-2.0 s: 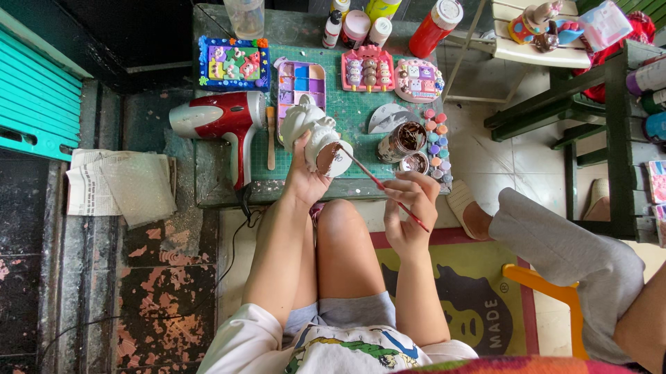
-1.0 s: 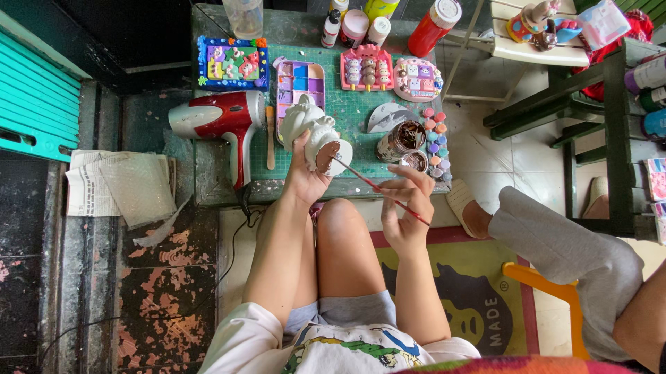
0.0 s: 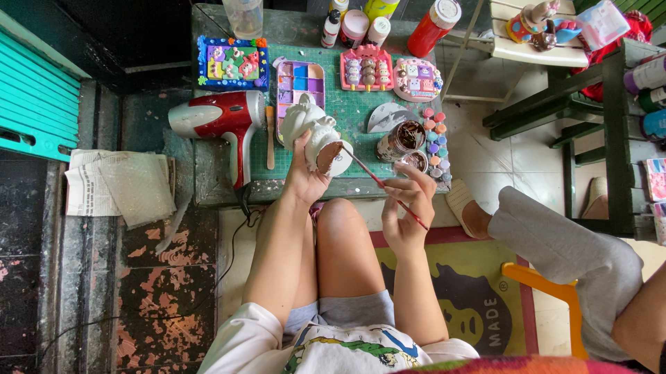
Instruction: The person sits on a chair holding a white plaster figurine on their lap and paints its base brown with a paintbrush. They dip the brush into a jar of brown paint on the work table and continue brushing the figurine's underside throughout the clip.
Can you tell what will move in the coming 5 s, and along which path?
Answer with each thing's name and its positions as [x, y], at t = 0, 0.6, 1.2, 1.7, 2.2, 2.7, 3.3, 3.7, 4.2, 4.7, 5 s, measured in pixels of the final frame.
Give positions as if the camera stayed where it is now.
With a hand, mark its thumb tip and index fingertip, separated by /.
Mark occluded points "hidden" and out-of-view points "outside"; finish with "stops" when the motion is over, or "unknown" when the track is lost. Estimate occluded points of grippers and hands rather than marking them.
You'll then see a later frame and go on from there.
red-handled paintbrush: [385, 187] [387, 189] [377, 196] [374, 196] [375, 196] [380, 195] [374, 201] [375, 200] [370, 201] stops
right hand: [389, 193]/[389, 197] [388, 194]/[389, 195] [383, 198]/[383, 198] [383, 197]/[384, 198] [385, 197]/[385, 199] [383, 198]/[383, 199] [380, 203]/[380, 204] [379, 203]/[380, 204] [374, 202]/[377, 204] stops

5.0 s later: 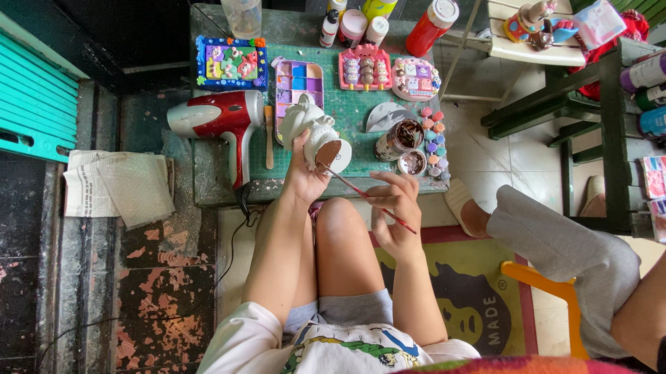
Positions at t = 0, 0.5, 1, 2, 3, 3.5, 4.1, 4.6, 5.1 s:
red-handled paintbrush: [369, 198] [466, 184] [381, 191] [388, 179] [382, 176] [378, 191] [379, 186] [375, 193] [369, 196]
right hand: [373, 204]/[374, 204] [481, 192]/[479, 186] [387, 197]/[392, 198] [400, 189]/[402, 186] [398, 184]/[399, 183] [389, 202]/[390, 198] [390, 199]/[392, 196] [385, 204]/[387, 202] [380, 206]/[380, 204]

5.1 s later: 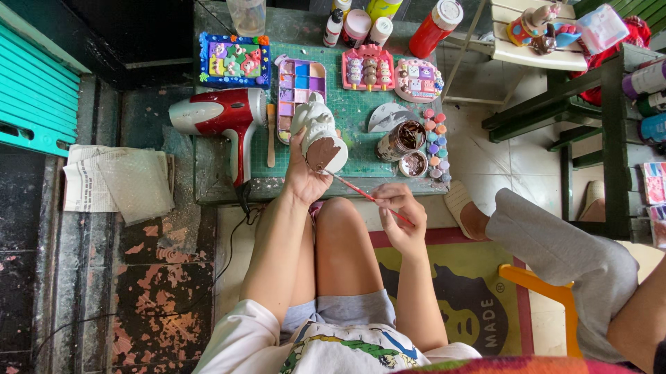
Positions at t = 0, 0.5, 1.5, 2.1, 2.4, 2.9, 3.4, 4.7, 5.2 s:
red-handled paintbrush: [369, 197] [373, 196] [382, 199] [377, 187] [378, 182] [372, 185] [388, 183] [428, 151] [450, 161]
right hand: [380, 208]/[381, 206] [383, 209]/[384, 207] [398, 206]/[398, 205] [390, 196]/[390, 194] [391, 195]/[391, 194] [385, 198]/[384, 195] [400, 198]/[402, 195] [424, 154]/[427, 149] [458, 171]/[464, 167]

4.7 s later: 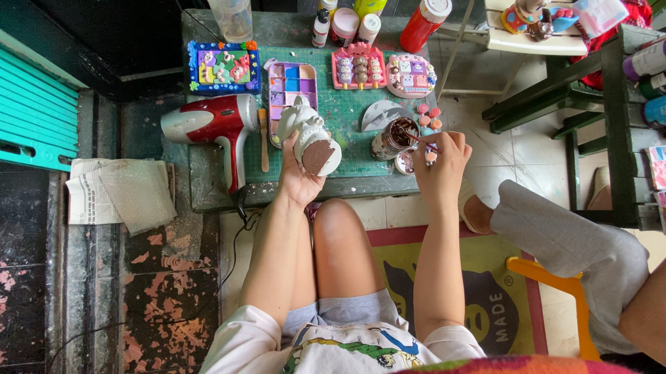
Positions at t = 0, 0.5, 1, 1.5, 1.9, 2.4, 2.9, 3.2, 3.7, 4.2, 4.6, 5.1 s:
red-handled paintbrush: [425, 144] [447, 153] [378, 196] [377, 197] [372, 202] [370, 201] [375, 200] [369, 201] [372, 202] [385, 200] [380, 206] [377, 201]
right hand: [421, 147]/[423, 142] [455, 164]/[461, 159] [388, 204]/[392, 204] [387, 205]/[391, 206] [381, 211]/[385, 210] [381, 210]/[384, 210] [385, 207]/[388, 208] [379, 208]/[383, 209] [382, 209]/[385, 210] [396, 211]/[397, 212] [394, 216]/[393, 214] [389, 212]/[387, 209]

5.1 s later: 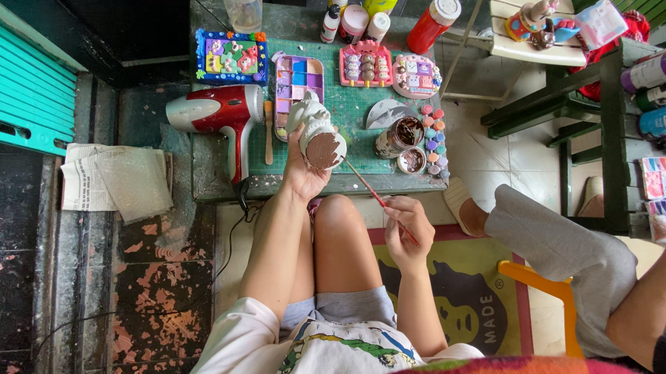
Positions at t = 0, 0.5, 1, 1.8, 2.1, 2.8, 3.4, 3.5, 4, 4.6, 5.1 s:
red-handled paintbrush: [380, 201] [375, 205] [380, 198] [375, 195] [382, 189] [437, 153] [426, 145] [426, 144] [450, 177] [382, 179] [380, 181]
right hand: [391, 212]/[390, 210] [383, 216]/[384, 216] [390, 210]/[389, 206] [386, 210]/[384, 207] [394, 205]/[393, 200] [449, 164]/[448, 160] [421, 147]/[423, 143] [421, 148]/[423, 144] [458, 190]/[457, 185] [393, 193]/[393, 190] [394, 191]/[391, 191]

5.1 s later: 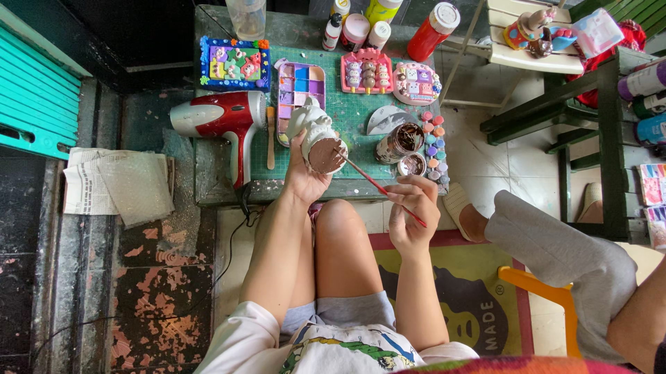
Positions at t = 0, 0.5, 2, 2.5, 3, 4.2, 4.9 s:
red-handled paintbrush: [381, 189] [383, 182] [373, 185] [384, 173] [382, 175] [383, 181] [386, 184]
right hand: [395, 199]/[392, 199] [396, 195]/[395, 193] [389, 197]/[387, 194] [402, 184]/[398, 178] [398, 188]/[395, 181] [397, 194]/[396, 191] [399, 193]/[399, 194]

